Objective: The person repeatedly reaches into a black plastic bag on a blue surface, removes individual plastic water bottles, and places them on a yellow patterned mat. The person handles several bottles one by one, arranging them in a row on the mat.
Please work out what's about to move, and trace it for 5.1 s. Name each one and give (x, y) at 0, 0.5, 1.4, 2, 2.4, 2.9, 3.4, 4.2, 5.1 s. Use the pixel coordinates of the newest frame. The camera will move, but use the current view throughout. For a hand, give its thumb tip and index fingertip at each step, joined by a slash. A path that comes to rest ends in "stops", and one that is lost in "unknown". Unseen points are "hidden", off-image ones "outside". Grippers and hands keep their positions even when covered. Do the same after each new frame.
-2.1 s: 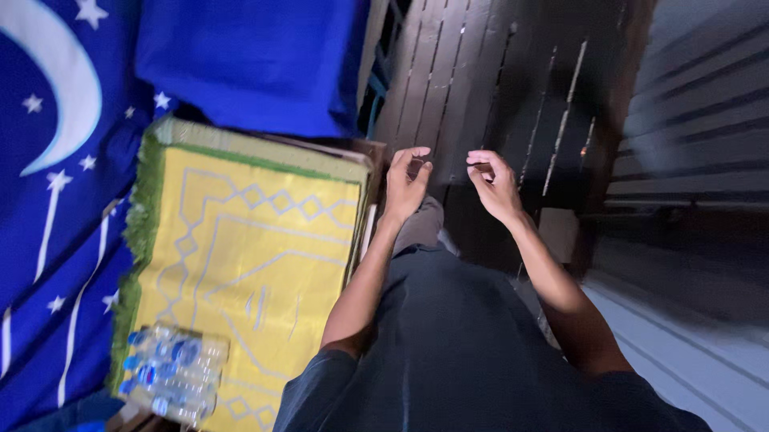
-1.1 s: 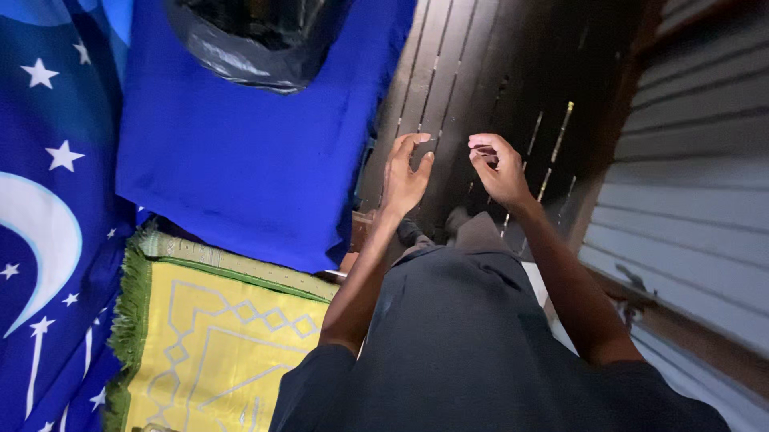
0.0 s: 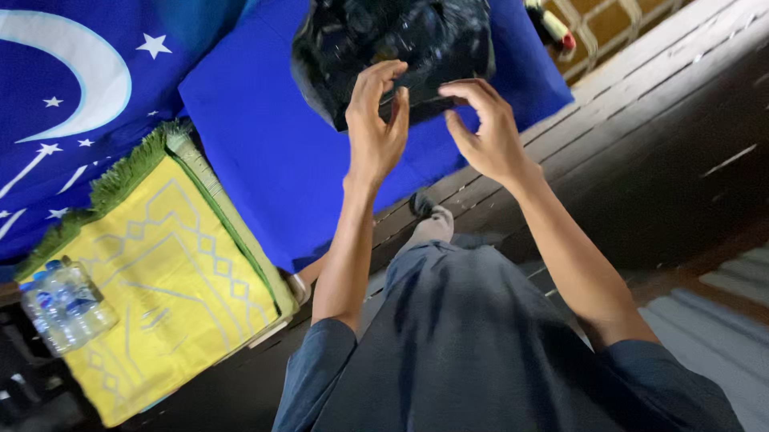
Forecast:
black plastic bag: (394, 50) (443, 56) (434, 55) (417, 48) (431, 41) (431, 41) (431, 41) (431, 41) hidden
Crystalin plastic bottle: hidden hidden hidden (410, 73) (390, 51) (311, 159) (215, 338) outside outside
left hand: (403, 86)/(402, 62) (429, 128)/(430, 94) (430, 163)/(412, 104) (422, 112)/(393, 57) (408, 121)/(362, 73) (413, 176)/(355, 146) (338, 262)/(299, 251) (305, 372)/(275, 376) (232, 379)/(219, 377)
right hand: (449, 113)/(444, 90) (463, 126)/(467, 89) (478, 148)/(473, 119) (459, 124)/(460, 75) (452, 91)/(472, 39) (404, 128)/(398, 90) (332, 245)/(316, 215) (292, 362)/(273, 345) (244, 355)/(232, 338)

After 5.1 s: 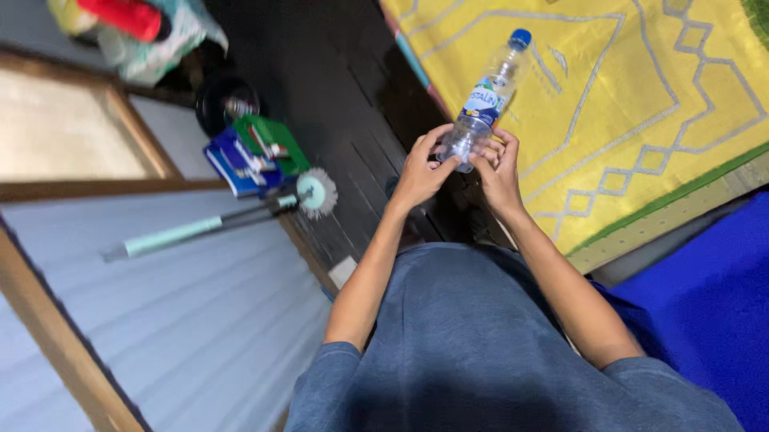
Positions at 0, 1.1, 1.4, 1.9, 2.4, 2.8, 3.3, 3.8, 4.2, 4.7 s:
Crystalin plastic bottle: (487, 101) outside outside outside outside stops
left hand: (459, 159)/(451, 127) (510, 89)/(524, 49) (501, 65)/(521, 30) (492, 12)/outside (483, 13)/outside (482, 30)/(508, 19) (478, 108)/(497, 109) (485, 208)/(502, 214) (548, 259)/(570, 269) (653, 305)/(678, 319)
right hand: (475, 157)/(494, 130) (508, 93)/(550, 75) (513, 68)/(557, 52) (515, 41)/(557, 31) (505, 52)/(539, 36) (484, 71)/(513, 70) (456, 145)/(476, 157) (454, 231)/(467, 243) (513, 274)/(526, 287) (603, 307)/(622, 326)

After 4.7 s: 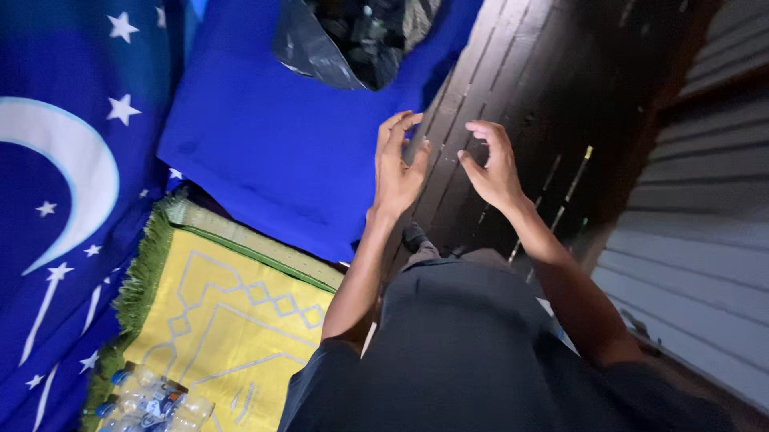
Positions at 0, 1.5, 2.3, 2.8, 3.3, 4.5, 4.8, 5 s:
black plastic bag: (354, 34) (390, 42) (412, 47) stops
Le Minerale plastic bottle: hidden (411, 48) (435, 30) (393, 68) (354, 225) (332, 360) (323, 347) (314, 348)
left hand: (422, 145)/(417, 116) (423, 84)/(378, 69) (433, 54)/(407, 34) (415, 114)/(385, 101) (395, 249)/(372, 241) (368, 369)/(355, 364) (354, 349)/(344, 348) (352, 345)/(327, 355)
right hand: (463, 154)/(469, 125) (433, 68)/(436, 63) (457, 24)/(447, 37) (434, 80)/(417, 84) (406, 223)/(383, 206) (368, 347)/(354, 337) (355, 339)/(343, 327) (346, 337)/(328, 320)

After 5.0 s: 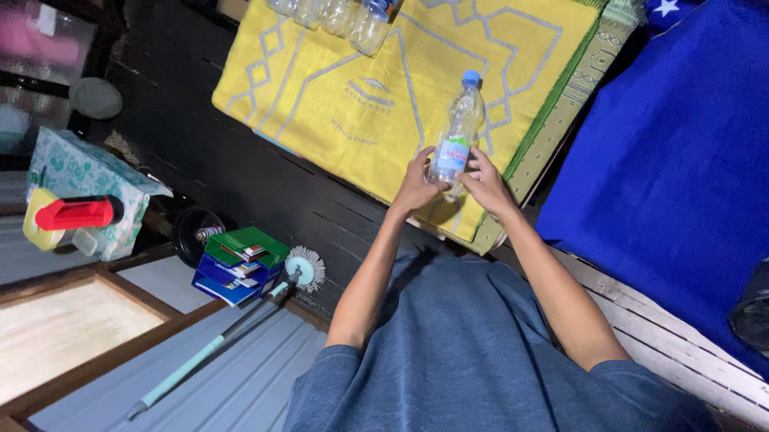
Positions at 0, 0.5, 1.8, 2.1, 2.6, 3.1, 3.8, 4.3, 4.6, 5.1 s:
black plastic bag: (752, 310) (752, 310) (752, 310) (752, 310) (752, 310) (752, 310) (763, 250) (759, 259) stops
Le Minerale plastic bottle: (458, 136) (469, 80) (448, 35) stops
plastic bottle with yellow cartoon label: outside outside outside outside outside outside outside outside outside (752, 289)
left hand: (449, 184)/(433, 146) (452, 139)/(442, 101) (492, 200)/(501, 179) (545, 251)/(557, 237) (618, 300)/(633, 290) outside outside outside outside (699, 311)/(703, 282)
right hand: (457, 174)/(471, 146) (461, 138)/(480, 108) (511, 202)/(525, 188) (567, 261)/(584, 249) (632, 319)/(650, 310) (742, 338)/(761, 331) (744, 297)/outside outside outside (705, 316)/(716, 294)

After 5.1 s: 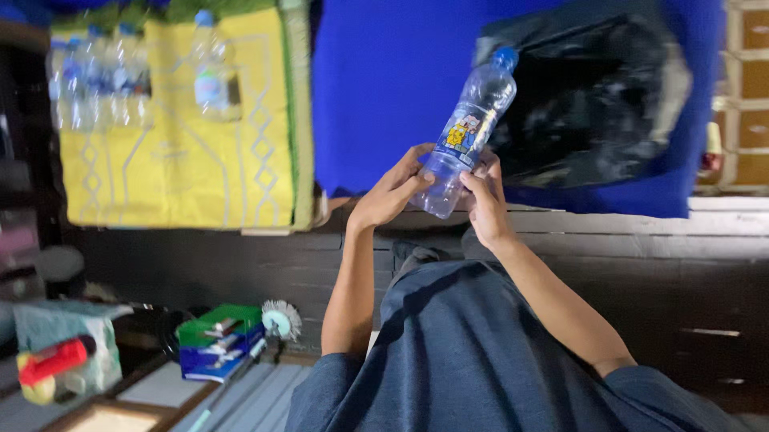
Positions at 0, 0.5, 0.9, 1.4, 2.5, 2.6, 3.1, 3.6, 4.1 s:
plastic bottle with yellow cartoon label: (467, 130) (304, 176) (216, 186) (154, 168) (142, 113) (140, 106) (204, 61) stops
left hand: (429, 174)/(436, 148) (326, 223)/(313, 188) (262, 227)/(247, 203) (224, 201)/(217, 188) (211, 152)/(201, 146) (212, 146)/(204, 140) (216, 142)/(209, 130) (206, 155)/(188, 136) (241, 175)/(233, 151)
right hand: (464, 174)/(469, 150) (345, 196)/(349, 182) (279, 211)/(281, 179) (231, 192)/(233, 151) (231, 165)/(232, 151) (229, 165)/(224, 145) (235, 162)/(229, 141) (231, 163)/(229, 146) (264, 184)/(268, 169)

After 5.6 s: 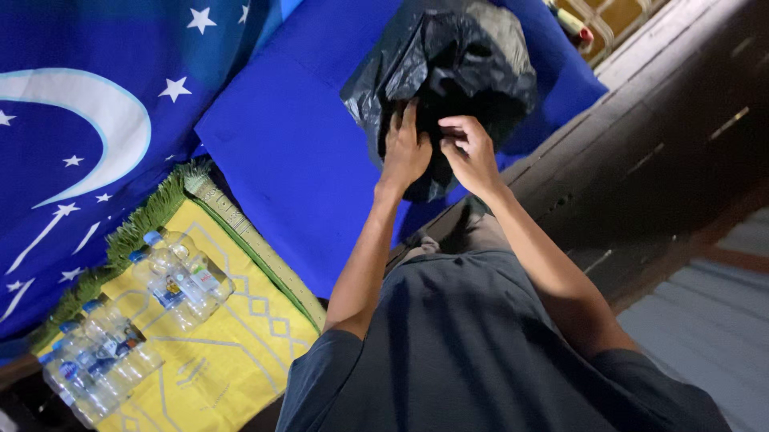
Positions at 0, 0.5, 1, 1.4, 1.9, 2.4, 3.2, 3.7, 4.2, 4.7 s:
black plastic bag: (440, 90) (426, 84) (416, 85) (442, 84) (433, 89) (433, 89) (433, 89) (433, 89) hidden hidden
plastic bottle with blue label: hidden hidden hidden (417, 99) (441, 107) (413, 128) (313, 246) (245, 324) (192, 330) (175, 319)
left hand: (421, 133)/(412, 95) (396, 111)/(374, 87) (392, 117)/(367, 103) (433, 104)/(407, 94) (427, 115)/(426, 108) (392, 154)/(395, 134) (324, 298)/(311, 267) (277, 358)/(261, 340) (221, 360)/(214, 347) (206, 337)/(193, 333)
right hand: (445, 142)/(444, 121) (444, 125)/(448, 89) (441, 129)/(445, 94) (450, 111)/(451, 92) (465, 95)/(449, 94) (438, 132)/(431, 115) (341, 266)/(336, 246) (276, 342)/(266, 319) (233, 344)/(217, 316) (216, 333)/(200, 316)

